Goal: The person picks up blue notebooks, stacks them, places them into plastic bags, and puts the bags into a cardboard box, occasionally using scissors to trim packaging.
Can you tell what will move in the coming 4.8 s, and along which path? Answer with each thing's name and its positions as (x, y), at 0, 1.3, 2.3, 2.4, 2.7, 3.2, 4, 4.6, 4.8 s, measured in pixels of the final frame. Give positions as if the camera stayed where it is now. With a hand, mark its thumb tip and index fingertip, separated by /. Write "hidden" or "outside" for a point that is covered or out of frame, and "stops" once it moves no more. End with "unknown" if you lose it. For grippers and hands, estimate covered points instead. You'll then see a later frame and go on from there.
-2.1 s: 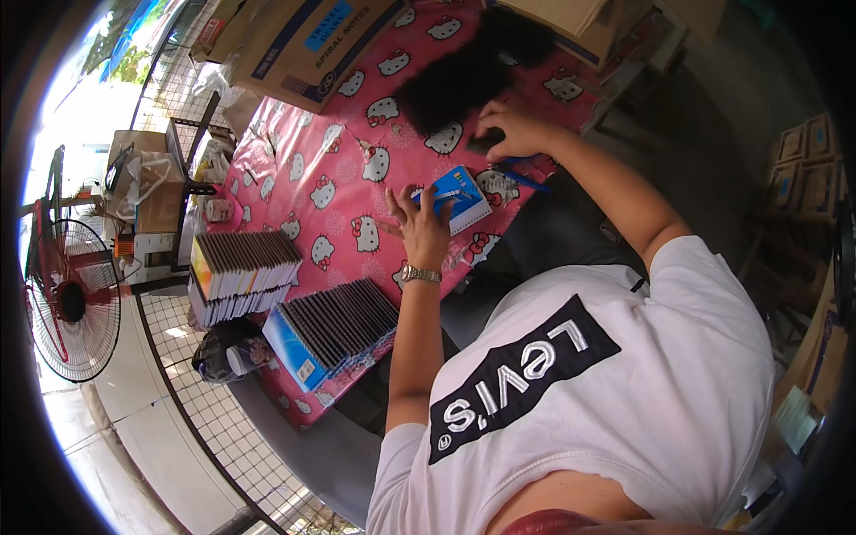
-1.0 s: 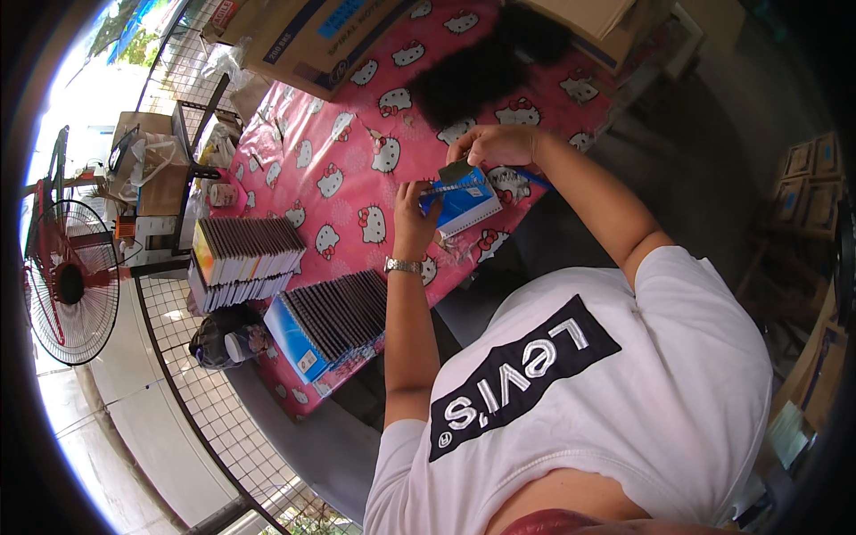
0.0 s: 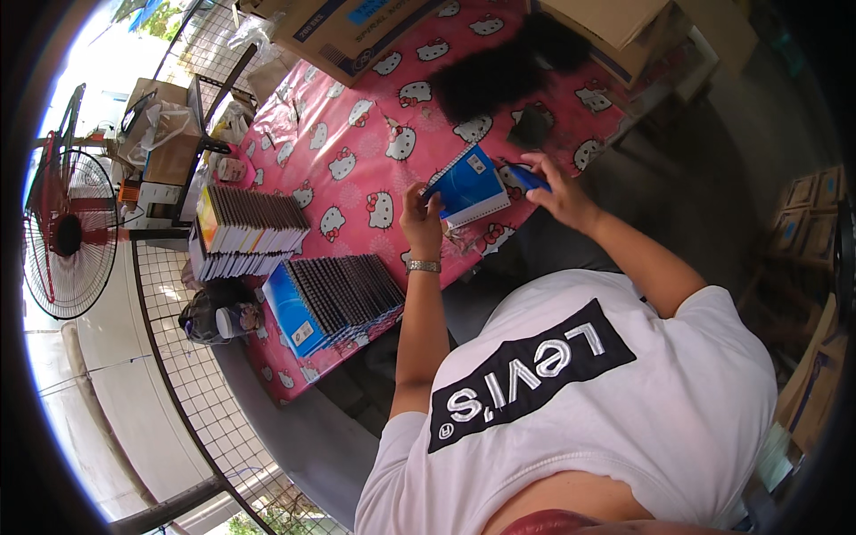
blue spiral notebook: (463, 179) (288, 313) stops
blue spiral notebook: (473, 196) (473, 196) (472, 190) (473, 190) (472, 188) (468, 187) (477, 179) stops
black spiral binding coil: hidden hidden hidden hidden (509, 65) (471, 173) (479, 173) stops
left hand: (433, 193)/(429, 186) (280, 352)/(279, 356) (482, 193)/(468, 165) (480, 193)/(468, 166) (481, 191)/(466, 167) (479, 191)/(458, 165) (484, 178)/(470, 172) stops
right hand: (530, 196)/(525, 157) (529, 63)/(535, 51) (525, 57)/(525, 58) (525, 57)/(525, 59) (515, 56)/(519, 56) (481, 174)/(483, 169) (495, 170)/(480, 155) (492, 171)/(485, 165) (495, 175)/(486, 169)

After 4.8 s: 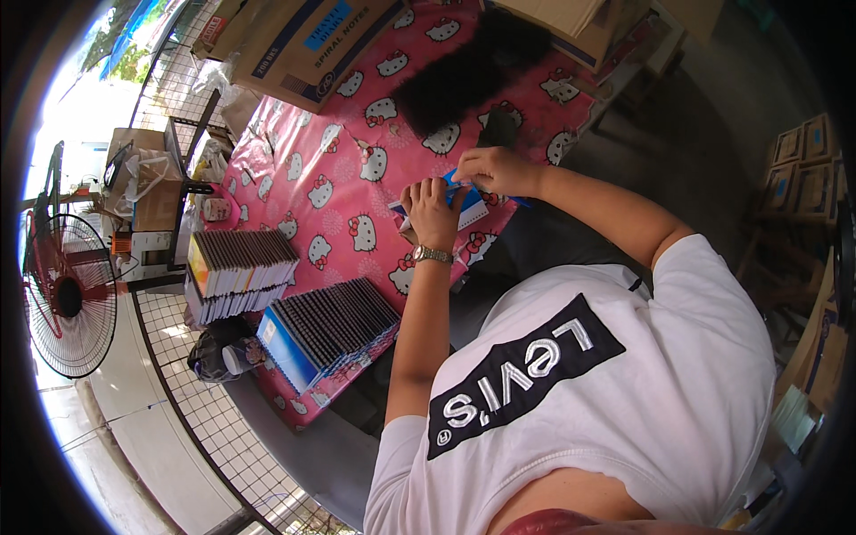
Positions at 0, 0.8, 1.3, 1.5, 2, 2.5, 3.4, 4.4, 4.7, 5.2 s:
blue spiral notebook: (447, 191) (448, 192) (446, 193) (445, 193) (444, 198) (445, 197) (441, 193) (269, 337) (286, 351) (286, 351)
blue-handled cutting pliers: (519, 201) (519, 201) (519, 201) (519, 201) (519, 201) (519, 201) (467, 200) (502, 181) (518, 162) (518, 162)
small dark rubber pad: (498, 128) (498, 128) (466, 157) (464, 179) (457, 185) (433, 183) (496, 121) stops
black spiral binding coil: (452, 186) (453, 191) (450, 202) (453, 200) (448, 200) (447, 199) (425, 181) hidden hidden hidden
left hand: (462, 188)/(444, 182) (456, 197)/(451, 182) (449, 205)/(436, 194) (459, 208)/(447, 195) (438, 211)/(427, 198) (438, 209)/(430, 197) (416, 209)/(410, 205) (236, 304)/(233, 291) (265, 333)/(243, 317) (409, 207)/(409, 185)
right hand: (468, 184)/(459, 180) (464, 185)/(459, 169) (478, 172)/(467, 160) (470, 188)/(462, 187) (464, 190)/(455, 182) (446, 187)/(441, 190) (484, 213)/(477, 179) (502, 149)/(493, 128) (491, 61)/(496, 53) (482, 56)/(484, 52)

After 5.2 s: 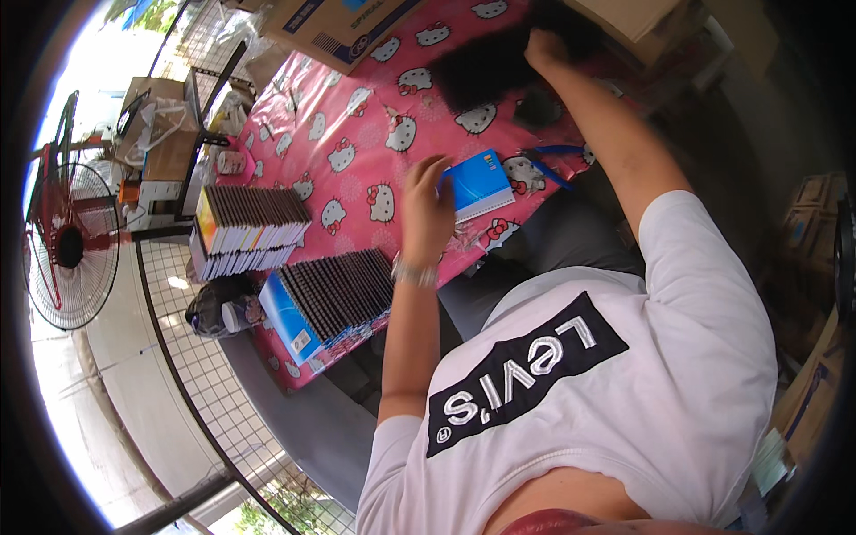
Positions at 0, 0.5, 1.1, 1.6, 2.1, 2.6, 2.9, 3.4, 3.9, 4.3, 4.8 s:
blue spiral notebook: (476, 185) (484, 181) (481, 181) (475, 162) (469, 171) (482, 177) (482, 178) (480, 176) (478, 181) (476, 179) (468, 176)
small dark rubber pad: (538, 108) (538, 108) (538, 108) (538, 108) (538, 108) (538, 108) (538, 108) (538, 108) (491, 169) (489, 166) (468, 165)
black spiral binding coil: hidden (538, 74) (488, 163) (487, 165) (483, 177) (489, 172) (494, 174) (485, 184) (482, 190) (479, 186) (471, 178)
left hand: (437, 183)/(441, 161) (469, 175)/(468, 158) (468, 173)/(465, 162) (486, 181)/(481, 162) (478, 188)/(477, 172) (479, 182)/(479, 169) (483, 180)/(479, 168) (490, 187)/(485, 172) (479, 193)/(468, 180) (481, 193)/(466, 176) (453, 187)/(445, 171)
right hand: (530, 41)/(533, 37) (548, 85)/(542, 64) (504, 174)/(501, 160) (489, 160)/(492, 141) (504, 140)/(501, 143) (512, 168)/(505, 159) (510, 177)/(504, 166) (500, 173)/(496, 161) (502, 182)/(487, 171) (500, 181)/(483, 173) (482, 170)/(471, 168)

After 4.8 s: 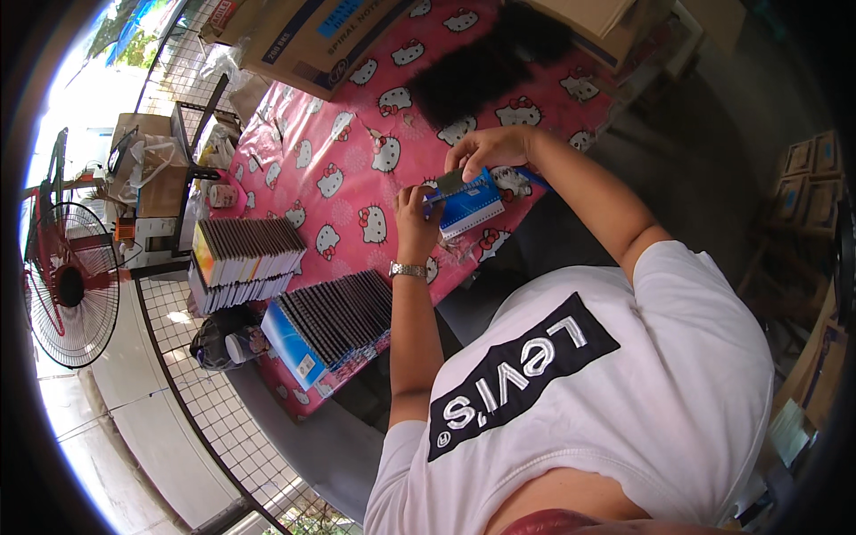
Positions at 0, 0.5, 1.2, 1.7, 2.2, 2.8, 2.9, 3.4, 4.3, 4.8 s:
blue spiral notebook: (452, 191) (458, 191) (460, 191) (454, 186) (455, 180) (252, 351) (277, 358) (285, 346) (290, 334) (290, 334)
blue spiral notebook: (471, 210) (471, 210) hidden hidden hidden (466, 197) (462, 201) (454, 198) (458, 173) (460, 206)
blue-handled cutting pliers: (530, 175) (530, 175) (530, 175) (464, 208) (452, 217) (534, 155) stops
small dark rubber pad: (451, 181) (452, 182) (525, 102) (526, 115) stops
black spiral binding coil: (456, 193) (462, 191) (449, 175) (445, 170) (444, 171) hidden hidden hidden hidden hidden
left hand: (440, 204)/(430, 189) (452, 203)/(441, 191) (432, 200)/(425, 192) (430, 202)/(423, 196) (432, 209)/(430, 200) (265, 380)/(261, 384) (274, 384)/(272, 388) (283, 381)/(280, 384) (444, 183)/(435, 160) (471, 201)/(473, 189)
right hand: (465, 183)/(454, 183) (470, 183)/(455, 179) (516, 145)/(516, 114) (479, 219)/(469, 190) (456, 226)/(449, 206) (502, 206)/(488, 181) (499, 216)/(479, 190) (487, 198)/(471, 190) (464, 177)/(459, 157) (510, 50)/(513, 46)

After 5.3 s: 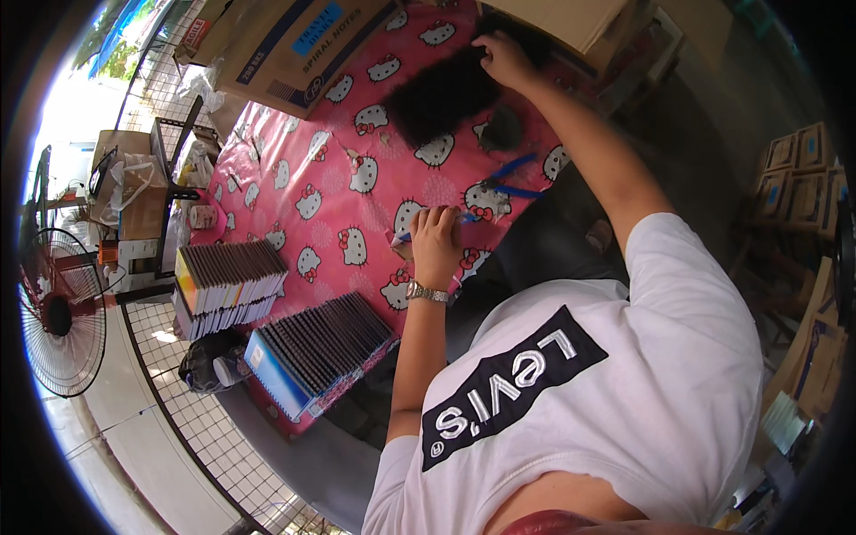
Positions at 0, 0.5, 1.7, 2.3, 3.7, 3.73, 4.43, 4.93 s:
blue spiral notebook: (439, 229) (435, 229) (439, 232) (436, 228) (445, 220) (445, 219) (441, 204) (445, 213)
small dark rubber pad: (502, 130) (502, 130) (502, 130) (494, 137) (446, 209) (442, 208) (501, 135) (506, 130)
black spiral binding coil: (475, 56) (467, 203) (458, 219) hidden hidden hidden hidden hidden
left hand: (457, 219)/(457, 206) (455, 220)/(455, 209) (461, 225)/(457, 206) (451, 225)/(443, 217) (419, 227)/(414, 214) (417, 227)/(413, 214) (413, 222)/(410, 214) (425, 234)/(413, 223)
right hand: (486, 58)/(475, 50) (481, 202)/(470, 196) (476, 214)/(470, 206) (486, 156)/(481, 133) (438, 209)/(434, 204) (437, 214)/(434, 207) (493, 157)/(491, 116) (506, 202)/(507, 175)

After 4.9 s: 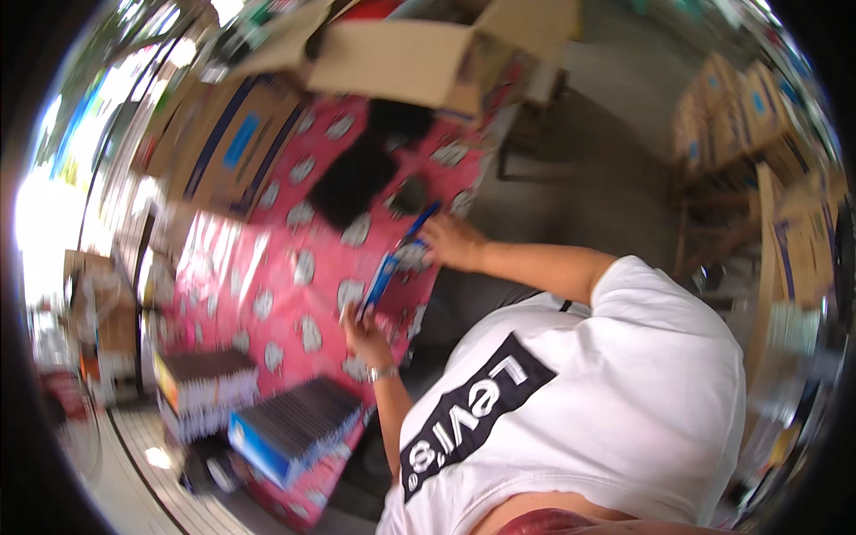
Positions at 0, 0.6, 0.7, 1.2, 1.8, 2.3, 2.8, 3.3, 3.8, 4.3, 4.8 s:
blue spiral notebook: (379, 285) (377, 275) (377, 276) (376, 271) (377, 271) (313, 316) (268, 454) (260, 454) (269, 452) (266, 423) (261, 443)
blue-handled cutting pliers: (420, 227) (385, 271) (385, 279) (375, 304) (375, 309) (343, 368) (266, 395) (277, 446) (241, 476) (220, 458) (219, 387)
black spiral binding coil: hidden (367, 271) (367, 272) (368, 266) (370, 266) (313, 306) (272, 439) (268, 439) hidden hidden hidden
left hand: (366, 308)/(353, 301) (367, 299)/(363, 296) (365, 297)/(363, 295) (370, 296)/(357, 291) (370, 300)/(359, 289) (309, 349)/(298, 338) (235, 431)/(210, 416) (261, 468)/(242, 457) (283, 466)/(265, 467) (279, 450)/(260, 458) (279, 454)/(265, 450)
right hand: (431, 259)/(424, 236) (403, 274)/(397, 259) (400, 281)/(400, 269) (397, 301)/(393, 285) (398, 308)/(378, 288) (369, 346)/(356, 345) (297, 384)/(281, 368) (300, 416)/(271, 423) (253, 454)/(227, 435) (221, 432)/(199, 408) (182, 333)/(193, 340)

